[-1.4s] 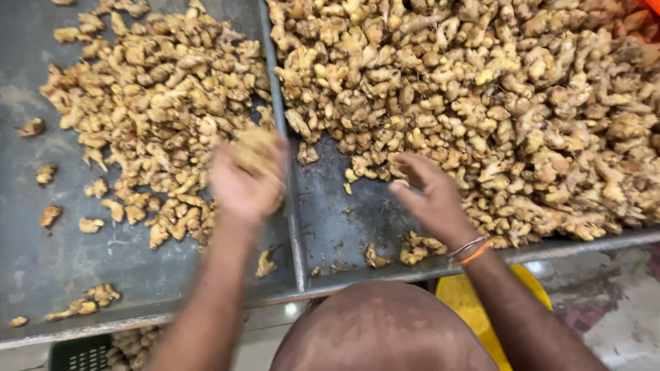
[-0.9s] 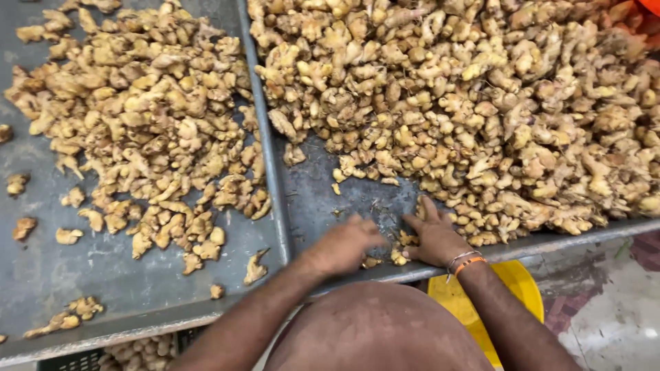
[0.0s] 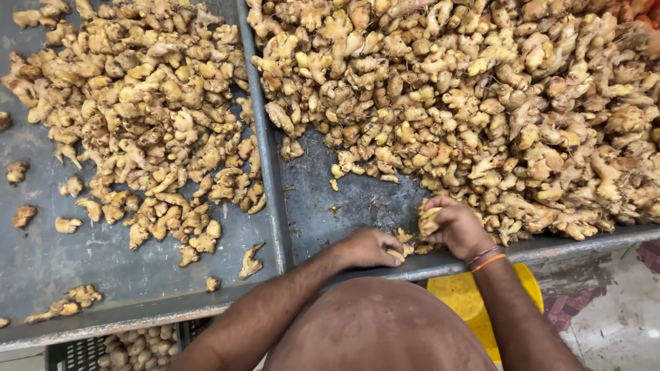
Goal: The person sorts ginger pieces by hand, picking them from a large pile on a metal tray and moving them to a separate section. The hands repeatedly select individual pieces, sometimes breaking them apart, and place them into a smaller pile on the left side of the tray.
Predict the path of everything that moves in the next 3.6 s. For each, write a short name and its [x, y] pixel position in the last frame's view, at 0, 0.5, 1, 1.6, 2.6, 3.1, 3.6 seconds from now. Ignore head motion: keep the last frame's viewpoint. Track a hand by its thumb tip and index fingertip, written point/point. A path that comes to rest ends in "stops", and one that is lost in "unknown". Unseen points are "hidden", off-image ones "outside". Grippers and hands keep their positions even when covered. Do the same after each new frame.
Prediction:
small bunch of ginger pieces: [425, 224] [339, 210] [306, 216] [308, 218] hidden hidden hidden
small ginger scraps: hidden [399, 248] [399, 248] [399, 248] [399, 248] [385, 251] [292, 239]
left hand: [398, 265]/[402, 249] [322, 191]/[354, 183] [303, 187]/[334, 178] [309, 182]/[347, 179] [378, 226]/[386, 208] [380, 256]/[380, 248] [296, 233]/[300, 226]
right hand: [435, 217]/[427, 208] [416, 246]/[407, 223] [414, 248]/[416, 232] [411, 192]/[411, 190] [417, 209]/[422, 201] [409, 221]/[407, 216] [349, 214]/[350, 207]

